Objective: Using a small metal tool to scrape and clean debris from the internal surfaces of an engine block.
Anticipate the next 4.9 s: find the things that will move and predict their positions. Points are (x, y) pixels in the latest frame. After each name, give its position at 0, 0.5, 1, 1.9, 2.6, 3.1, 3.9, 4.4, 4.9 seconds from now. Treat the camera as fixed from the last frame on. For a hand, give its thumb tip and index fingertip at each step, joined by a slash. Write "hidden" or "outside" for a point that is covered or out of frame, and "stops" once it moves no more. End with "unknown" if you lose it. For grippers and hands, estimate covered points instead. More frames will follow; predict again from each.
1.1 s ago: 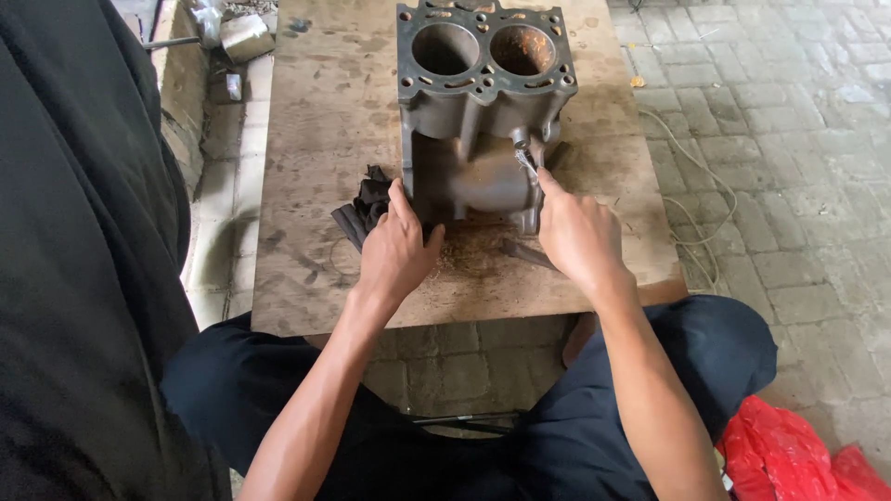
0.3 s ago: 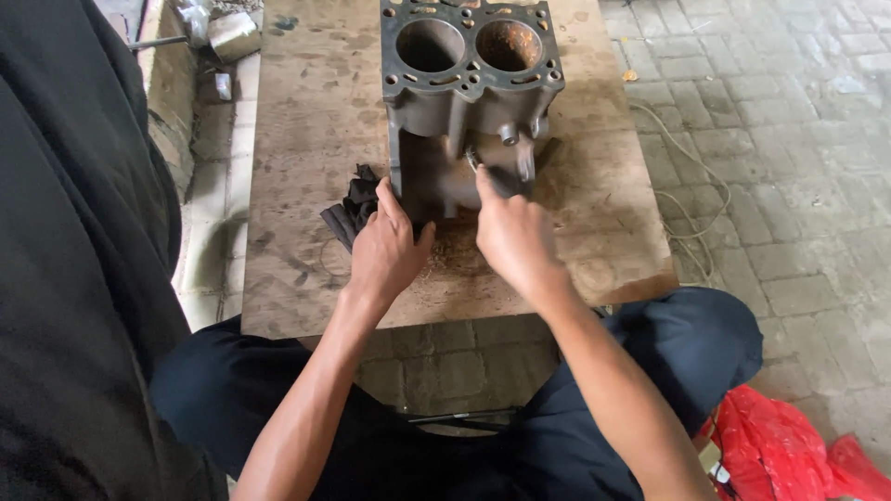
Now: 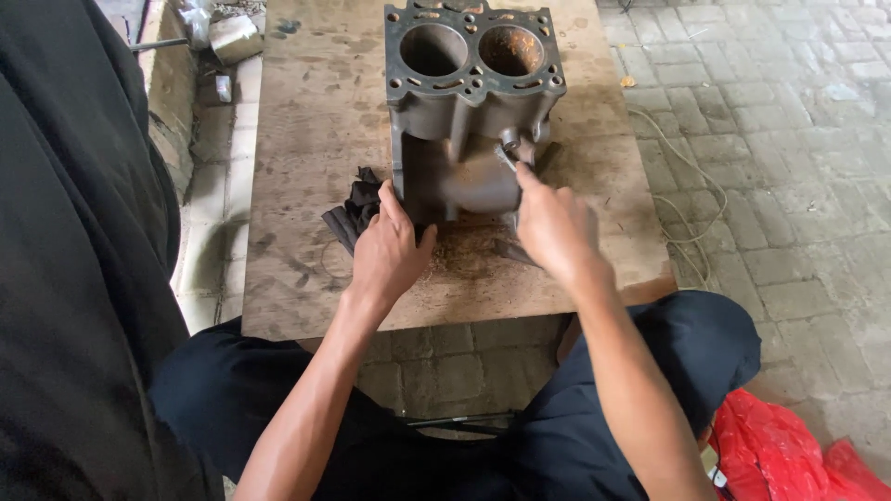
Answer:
small metal wire brush: (511, 163) (537, 167) (494, 173) (506, 166) (524, 162) (507, 162) (533, 168) (521, 168) (544, 165)
right hand: (522, 210)/(507, 178) (555, 194)/(532, 165) (506, 200)/(487, 170) (519, 180)/(492, 157) (537, 175)/(519, 156) (520, 180)/(504, 163) (534, 175)/(530, 163) (525, 186)/(522, 180) (558, 177)/(551, 170)

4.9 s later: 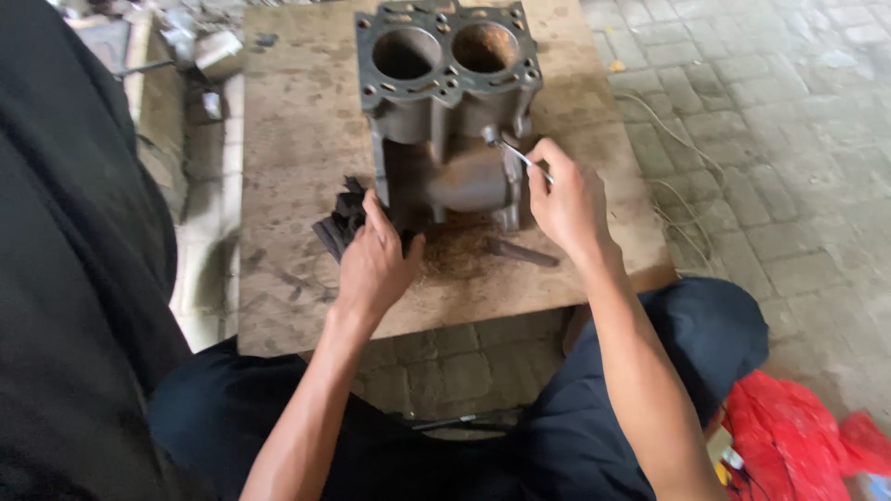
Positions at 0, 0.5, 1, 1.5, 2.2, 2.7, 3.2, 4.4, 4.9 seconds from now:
small metal wire brush: (525, 159) (520, 156) (488, 156) (493, 158) (480, 158) (479, 158) (468, 158) (466, 142) (466, 156)
right hand: (539, 169)/(532, 163) (529, 170)/(522, 167) (496, 176)/(488, 172) (496, 164)/(490, 156) (484, 172)/(482, 161) (485, 175)/(478, 156) (477, 178)/(470, 177) (488, 170)/(472, 155) (481, 167)/(474, 164)

